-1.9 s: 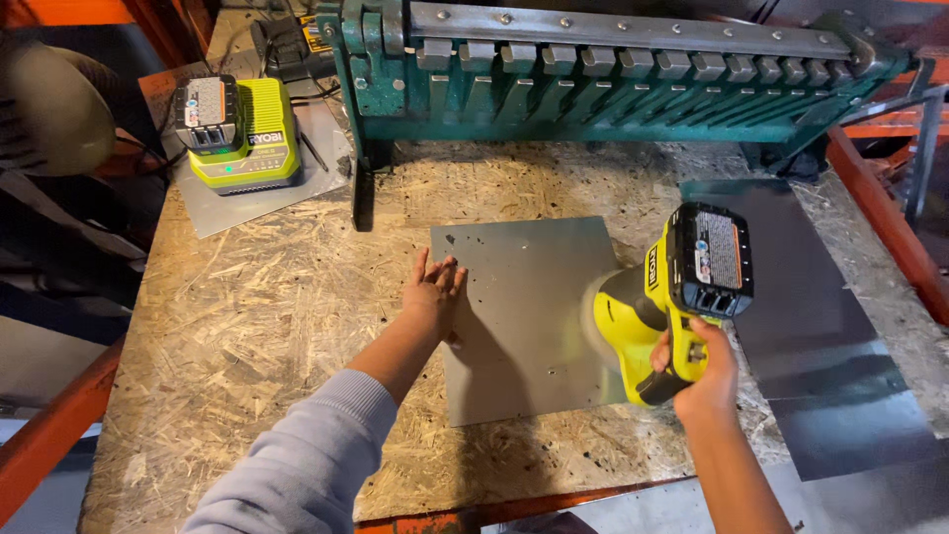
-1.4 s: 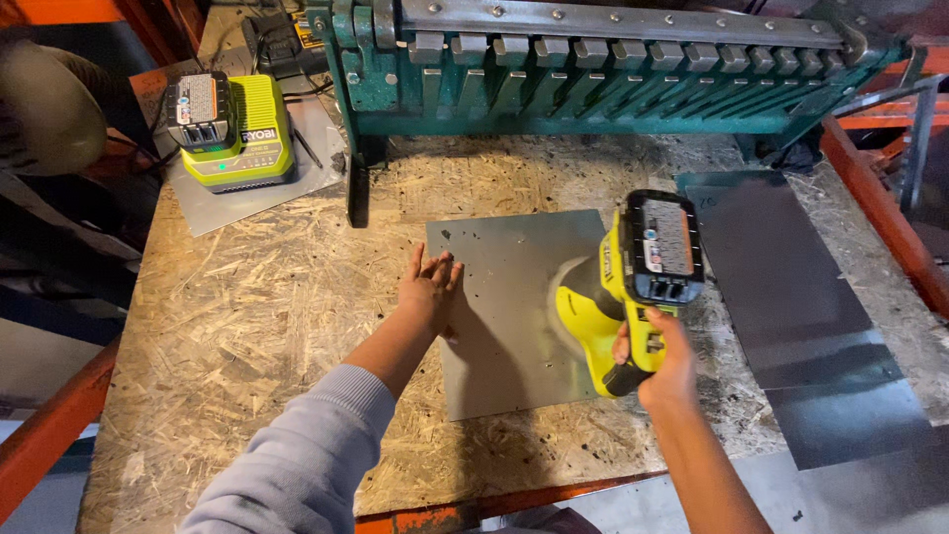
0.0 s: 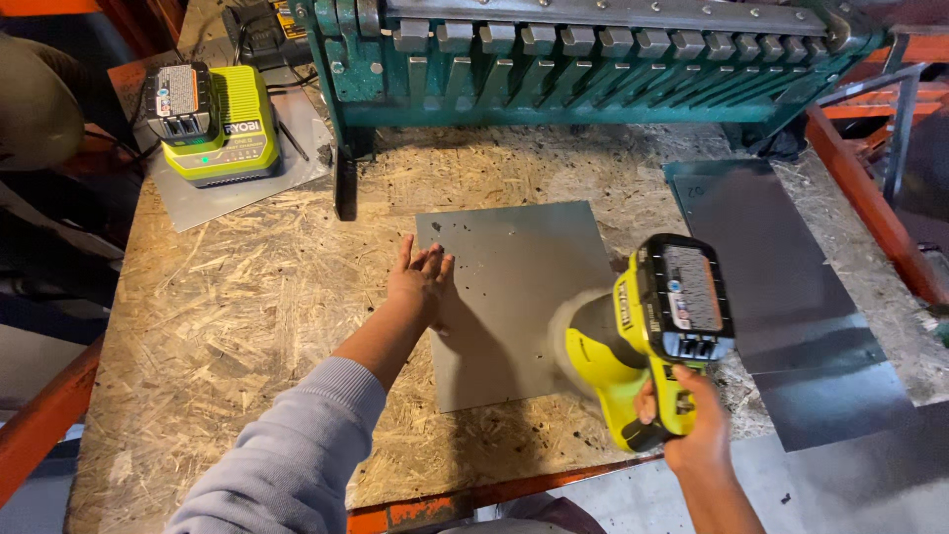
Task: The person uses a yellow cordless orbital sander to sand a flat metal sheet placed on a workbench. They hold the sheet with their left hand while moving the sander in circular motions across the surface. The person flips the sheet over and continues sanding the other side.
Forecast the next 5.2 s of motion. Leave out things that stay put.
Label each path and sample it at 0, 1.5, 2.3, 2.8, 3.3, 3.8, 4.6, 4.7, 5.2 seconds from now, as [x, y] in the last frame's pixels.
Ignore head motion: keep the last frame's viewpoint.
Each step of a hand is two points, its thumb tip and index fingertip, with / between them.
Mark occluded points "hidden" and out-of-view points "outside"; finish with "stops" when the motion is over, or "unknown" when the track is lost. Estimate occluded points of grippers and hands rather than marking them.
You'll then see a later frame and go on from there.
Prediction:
yellow cordless orbital sander: [647, 338] [526, 361] [582, 345] [652, 328] [658, 326] [579, 352] [618, 281] [634, 267] [619, 252]
left hand: [453, 334]/[453, 259] [455, 331]/[454, 258] [453, 334]/[453, 259] [452, 335]/[452, 259] [452, 334]/[453, 260] [447, 328]/[453, 259] [448, 338]/[451, 256] [460, 340]/[459, 265] [581, 451]/[559, 373]
right hand: [677, 373]/[660, 382] [561, 410]/[543, 423] [616, 388]/[598, 399] [686, 359]/[671, 363] [689, 359]/[669, 366] [613, 403]/[600, 410] [657, 305]/[640, 317] [671, 289]/[648, 304] [659, 273]/[638, 296]

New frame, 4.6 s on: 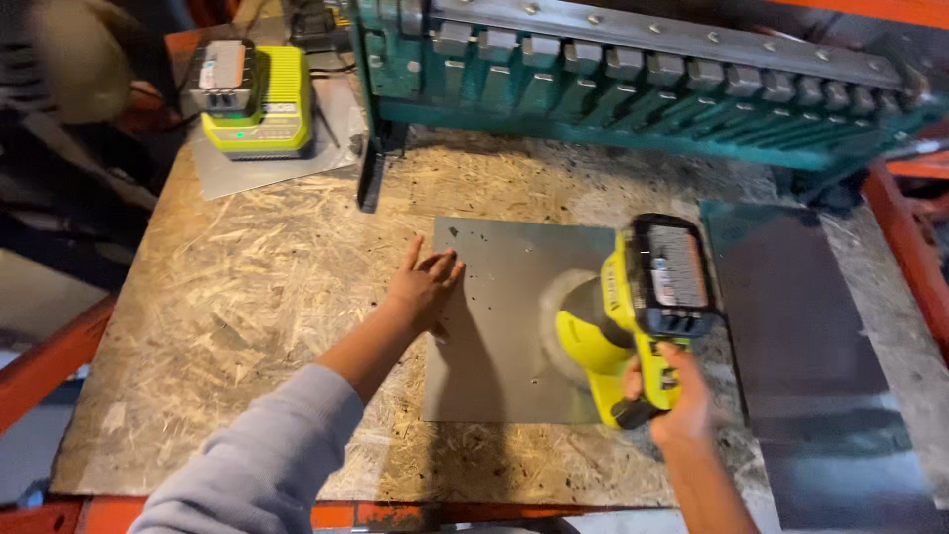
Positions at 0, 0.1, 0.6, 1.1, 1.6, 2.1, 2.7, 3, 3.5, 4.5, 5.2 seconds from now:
yellow cordless orbital sander: [629, 317] [648, 306] [634, 288] [562, 307] [523, 294] [499, 267] [506, 220] [490, 213] [567, 226] [607, 264] [507, 287]
left hand: [448, 345]/[464, 263] [458, 349]/[470, 274] [563, 485]/[553, 400] [573, 493]/[556, 402] [571, 498]/[554, 402] [566, 492]/[555, 402] [553, 479]/[558, 403] [546, 459]/[556, 404] [556, 483]/[555, 403] [572, 491]/[556, 404] [574, 480]/[553, 407]
right hand: [665, 349]/[646, 359] [683, 335]/[657, 346] [673, 316]/[647, 336] [606, 340]/[582, 366] [568, 322]/[548, 350] [537, 291]/[520, 321] [539, 239]/[523, 263] [517, 228]/[505, 251] [598, 235]/[585, 248] [638, 282]/[621, 284] [539, 307]/[524, 317]

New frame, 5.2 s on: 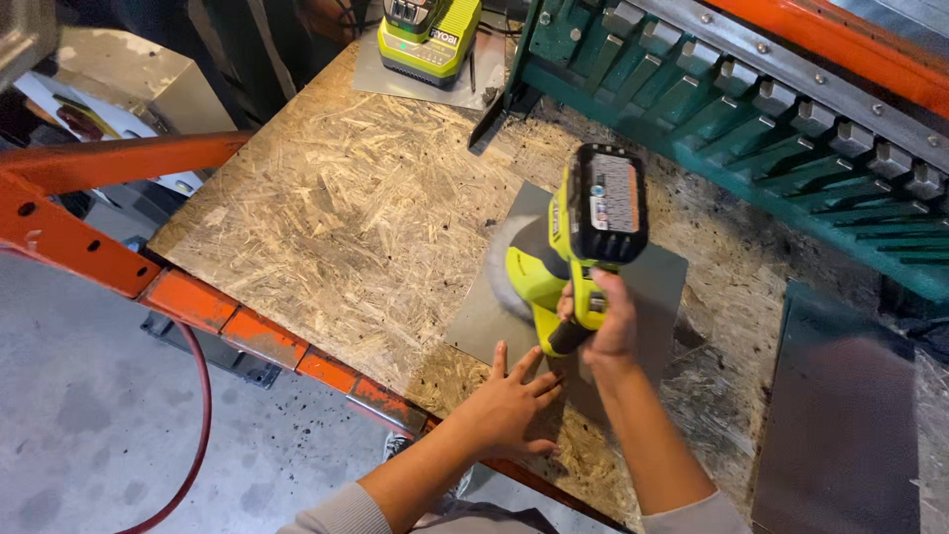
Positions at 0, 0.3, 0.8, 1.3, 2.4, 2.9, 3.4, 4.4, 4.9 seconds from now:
yellow cordless orbital sander: [574, 245] [531, 252] [541, 287] [524, 305] [697, 362] [609, 280] [600, 205] [679, 310] [652, 379]
left hand: [555, 451]/[564, 382] [562, 453]/[554, 416] [441, 345]/[429, 337] [447, 289]/[442, 263] [514, 335]/[510, 279] [471, 329]/[495, 256] [476, 334]/[507, 254] [477, 324]/[507, 256] [478, 340]/[507, 269]
right hand: [595, 273]/[577, 280] [552, 282]/[534, 302] [567, 325]/[541, 347] [550, 350]/[528, 369] [730, 409]/[688, 416] [634, 317]/[597, 336] [618, 224]/[591, 242] [699, 341]/[674, 344] [674, 427]/[643, 428]

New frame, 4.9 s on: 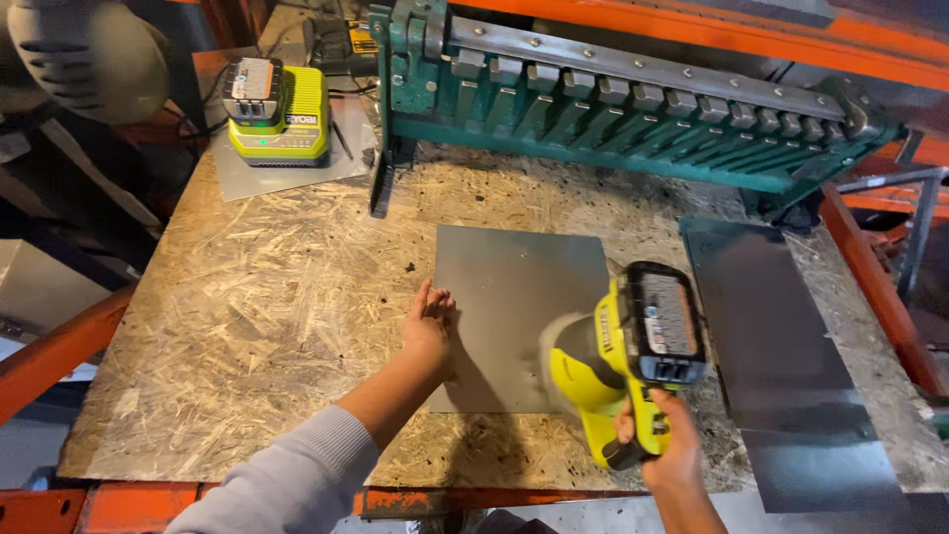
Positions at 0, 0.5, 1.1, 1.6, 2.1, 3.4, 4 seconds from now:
yellow cordless orbital sander: [623, 360] [646, 295] [544, 240] [531, 245] [576, 280] [529, 347] [524, 350]
left hand: [459, 392]/[455, 313] [451, 385]/[450, 302] [447, 378]/[448, 304] [451, 381]/[451, 302] [439, 368]/[456, 304] [439, 325]/[454, 303] [439, 323]/[454, 300]
right hand: [657, 394]/[634, 406] [670, 307]/[652, 317] [556, 248]/[549, 259] [545, 253]/[534, 267] [599, 292]/[580, 310] [560, 384]/[541, 401] [559, 385]/[537, 405]

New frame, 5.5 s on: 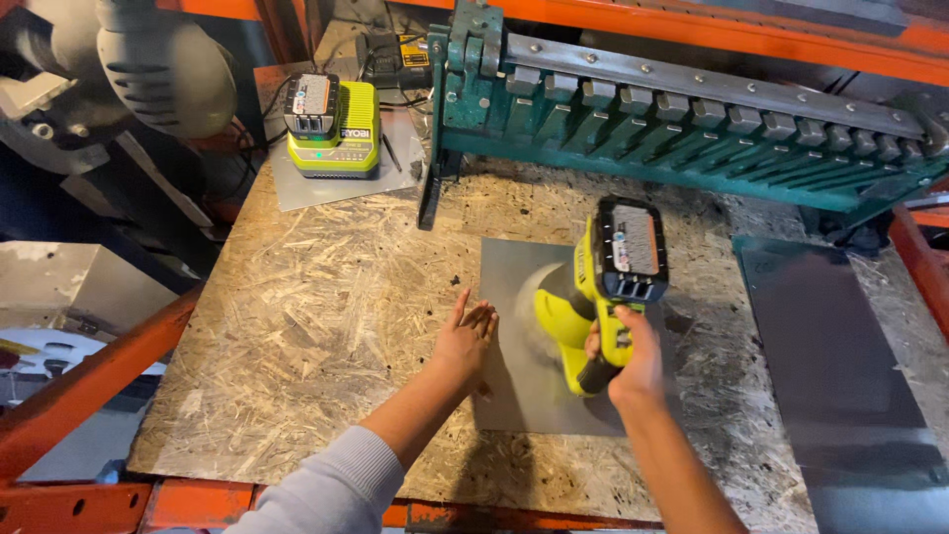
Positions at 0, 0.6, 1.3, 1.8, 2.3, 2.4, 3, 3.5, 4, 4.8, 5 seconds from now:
yellow cordless orbital sander: [598, 294] [675, 295] [593, 268] [557, 253] [612, 261] [629, 268] [639, 277] [592, 268] [554, 252] [624, 259] [664, 271]
left hand: [490, 379]/[498, 317] [492, 390]/[499, 317] [484, 381]/[499, 317] [487, 394]/[497, 317] stops
right hand: [617, 311]/[603, 321] [699, 307]/[674, 318] [607, 282]/[592, 295] [575, 264]/[557, 285] [629, 271]/[617, 282] [648, 275]/[633, 287] [656, 288]/[645, 294] [607, 278]/[587, 297] [567, 262]/[550, 284] [643, 265]/[631, 275] [681, 279]/[669, 288]

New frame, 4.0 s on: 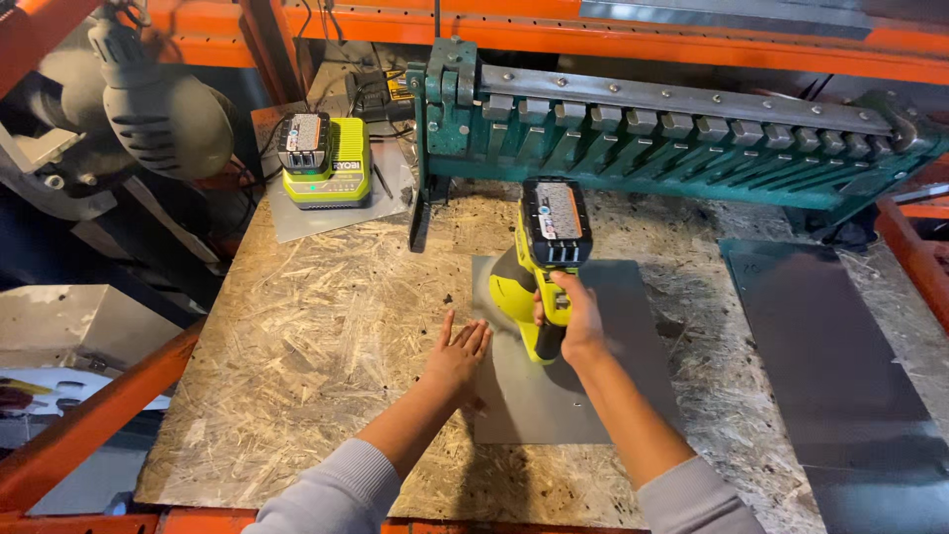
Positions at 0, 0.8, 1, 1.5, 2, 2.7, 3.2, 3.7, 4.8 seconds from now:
yellow cordless orbital sander: [538, 264] [608, 268] [648, 276] [626, 305] [575, 344] [625, 386] [668, 393] [668, 347] [581, 325]
right hand: [551, 273]/[536, 296] [626, 272]/[616, 282] [665, 283]/[654, 292] [652, 320]/[639, 328] [600, 374]/[585, 390] [664, 420]/[644, 432] [709, 421]/[676, 438] [692, 370]/[686, 369] [605, 346]/[588, 367]

